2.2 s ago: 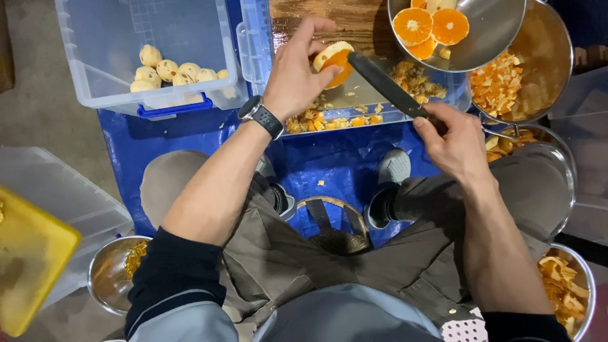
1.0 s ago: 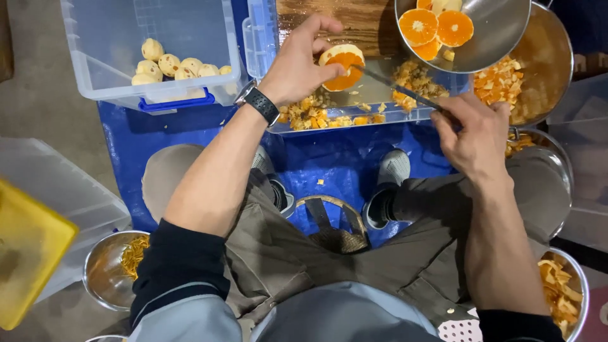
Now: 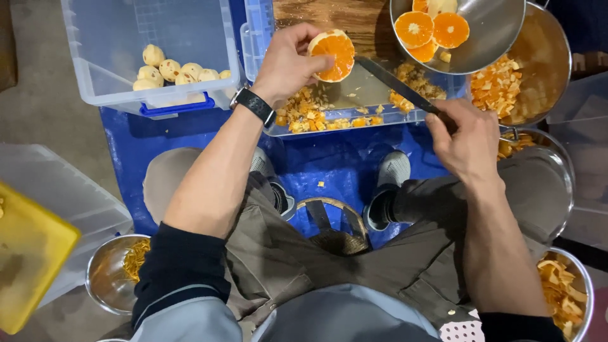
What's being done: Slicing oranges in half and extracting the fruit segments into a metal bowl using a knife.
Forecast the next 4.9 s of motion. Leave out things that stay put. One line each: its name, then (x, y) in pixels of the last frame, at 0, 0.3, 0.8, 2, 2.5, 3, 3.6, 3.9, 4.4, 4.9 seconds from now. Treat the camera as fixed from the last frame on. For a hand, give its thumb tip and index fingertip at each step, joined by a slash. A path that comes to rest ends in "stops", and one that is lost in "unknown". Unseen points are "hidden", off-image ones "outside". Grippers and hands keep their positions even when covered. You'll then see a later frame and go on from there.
kitchen knife: (404, 90) (394, 94) (390, 104) (399, 96) (394, 97) (409, 98) (396, 100) (397, 99) (406, 91) (407, 87)
thick orange slice: (333, 56) (333, 54) (337, 61) (338, 58) (351, 15) (358, 28) (349, 18) (350, 3) (361, 13) (327, 58)
left hand: (333, 59)/(328, 45) (336, 57)/(331, 44) (339, 66)/(333, 47) (341, 62)/(335, 44) (347, 11)/outside (361, 38)/(363, 8) (341, 26)/(326, 24) (327, 17)/(315, 17) (345, 1)/(331, 10) (335, 62)/(328, 44)
right hand: (429, 115)/(429, 109) (420, 116)/(423, 110) (408, 126)/(408, 133) (415, 123)/(416, 130) (412, 124)/(412, 122) (425, 125)/(429, 133) (418, 128)/(418, 130) (419, 131)/(418, 120) (426, 124)/(427, 116) (425, 121)/(425, 115)

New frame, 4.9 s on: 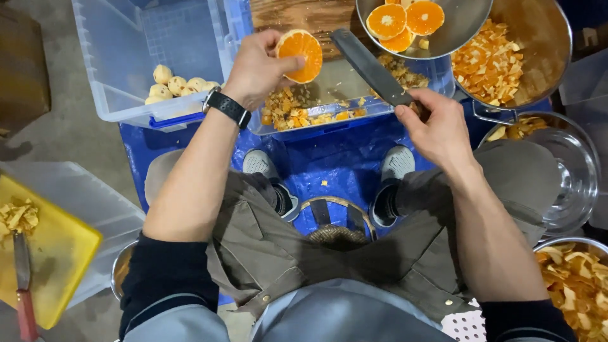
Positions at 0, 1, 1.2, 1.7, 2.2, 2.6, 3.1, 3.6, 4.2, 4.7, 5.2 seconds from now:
kitchen knife: (378, 76) (379, 76) (370, 98) (371, 107) (356, 71) (344, 77) (349, 76) (334, 84) (322, 70) (305, 51) (294, 40)
thick orange slice: (299, 56) (311, 23) (330, 14) (425, 25) (424, 31) stops
peeled orange: hidden hidden hidden hidden hidden outside outside (290, 39) (288, 40) stops
left hand: (304, 59)/(297, 43) (303, 20)/(296, 11) (326, 15)/(316, 14) (413, 13)/outside outside outside outside (301, 50)/(282, 18) (295, 42)/(275, 21) (291, 38)/(274, 23) (293, 37)/(273, 23)
right hand: (399, 107)/(401, 101) (401, 108)/(405, 97) (393, 123)/(392, 121) (387, 123)/(387, 113) (375, 111)/(375, 89) (362, 110)/(365, 87) (362, 107)/(365, 83) (343, 113)/(345, 95) (336, 94)/(334, 88) (312, 64)/(320, 90) (306, 62)/(314, 83)

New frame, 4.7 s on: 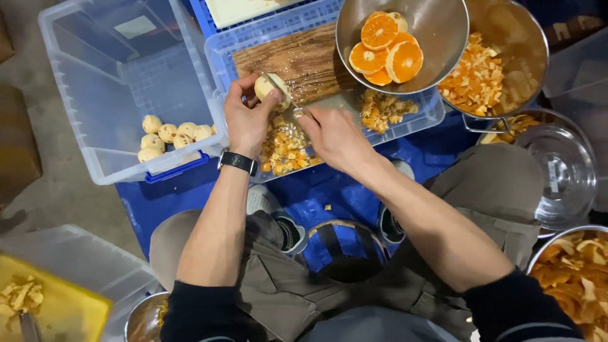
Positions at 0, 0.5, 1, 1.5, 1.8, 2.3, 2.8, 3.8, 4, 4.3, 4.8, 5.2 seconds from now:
kitchen knife: (294, 105) (280, 94) (279, 94) (315, 132) (322, 119) (306, 133) (286, 112) (286, 115) (278, 106) (288, 117) (313, 138) (293, 133)
peeled orange: (273, 91) (269, 90) (266, 94) (261, 96) (262, 96) (266, 95) (269, 93) (267, 94) (268, 95) (266, 93) (258, 97) (261, 99)
small orange slice: hidden hidden hidden (287, 77) (300, 69) (317, 62) stops
round orange slice: hidden hidden hidden hidden hidden hidden hidden hidden hidden hidden (282, 83) (290, 59)
left hand: (276, 88)/(257, 75) (278, 87)/(256, 75) (275, 90)/(259, 77) (274, 89)/(256, 77) (259, 92)/(257, 79) (260, 88)/(258, 76) (262, 88)/(256, 78) (262, 88)/(256, 77) (262, 87)/(257, 77) (263, 88)/(257, 77) (257, 86)/(253, 84) (255, 91)/(255, 82)
right hand: (302, 116)/(313, 137) (295, 112)/(306, 130) (295, 115)/(311, 134) (332, 151)/(339, 172) (335, 132)/(338, 152) (315, 151)/(318, 156) (293, 122)/(311, 143) (298, 131)/(311, 150) (291, 121)/(304, 141) (296, 129)/(309, 150) (328, 156)/(338, 179) (304, 151)/(318, 176)

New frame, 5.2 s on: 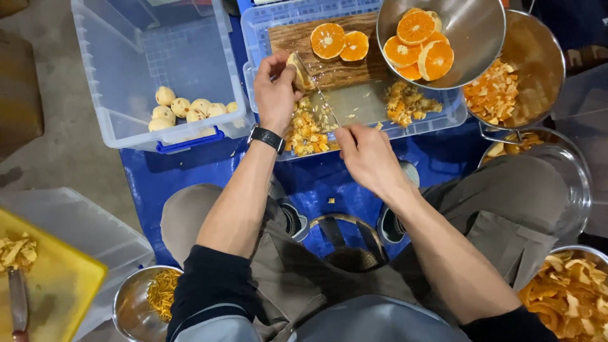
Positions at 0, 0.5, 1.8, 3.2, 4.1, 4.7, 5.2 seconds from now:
kitchen knife: (328, 109) (326, 110) (321, 101) (489, 45) (421, 78) (370, 115) (371, 111)
peeled orange: (299, 72) (300, 69) (299, 66) (411, 65) stops
small orange slice: (354, 46) (354, 46) (354, 46) hidden (345, 32) (312, 87) (318, 86)
left hand: (290, 66)/(291, 57) (291, 64)/(290, 56) (298, 64)/(286, 58) (360, 19)/outside (345, 30)/(341, 13) (313, 90)/(313, 72) (317, 84)/(313, 75)
right hand: (337, 128)/(346, 155) (335, 128)/(349, 155) (324, 119)/(327, 138) (491, 73)/(468, 87) (436, 111)/(433, 111) (396, 129)/(392, 125) (399, 127)/(400, 128)

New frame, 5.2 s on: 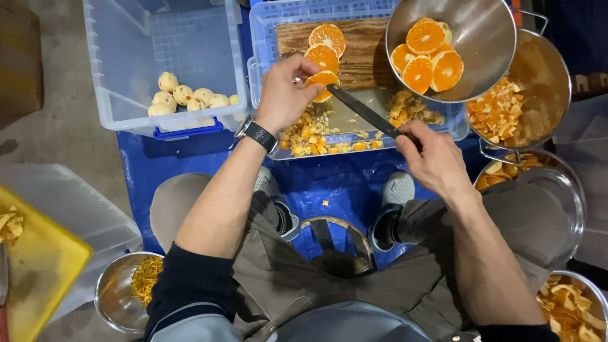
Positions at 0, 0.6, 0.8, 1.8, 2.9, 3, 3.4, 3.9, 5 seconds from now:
kitchen knife: (372, 118) (370, 122) (371, 135) (400, 114) (378, 115) (377, 115) (374, 117) (376, 115) (381, 119)
small orange slice: (322, 86) (324, 87) (323, 86) (438, 36) stops
round orange slice: (322, 60) (322, 60) (322, 60) (322, 60) (327, 83) (326, 84) (324, 86) (327, 84) (323, 94)
left hand: (321, 84)/(318, 76) (321, 84)/(319, 76) (321, 84)/(319, 74) (401, 17)/(413, 1) (328, 87)/(323, 66) (327, 89)/(322, 68) (324, 89)/(326, 73) (329, 87)/(329, 75) (318, 92)/(326, 83)
right hand: (399, 137)/(400, 137) (399, 140)/(398, 136) (398, 149)/(399, 141) (404, 134)/(409, 133) (399, 139)/(396, 135) (400, 140)/(397, 136) (401, 140)/(402, 141) (400, 141)/(398, 147) (404, 137)/(405, 129)

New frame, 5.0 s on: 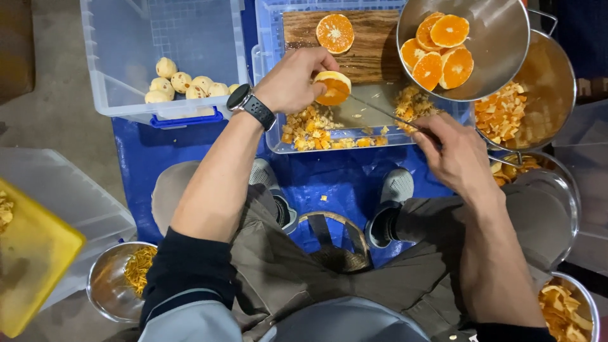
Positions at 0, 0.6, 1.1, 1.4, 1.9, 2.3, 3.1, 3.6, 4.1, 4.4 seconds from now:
round orange slice: (332, 87) (315, 63) (311, 69) (329, 75) (334, 77) (336, 75) stops
left hand: (326, 85)/(335, 75) (303, 63)/(315, 53) (313, 73)/(303, 50) (329, 78)/(327, 57) (337, 78)/(336, 59) (337, 76)/(335, 59) (336, 74)/(338, 55) stops

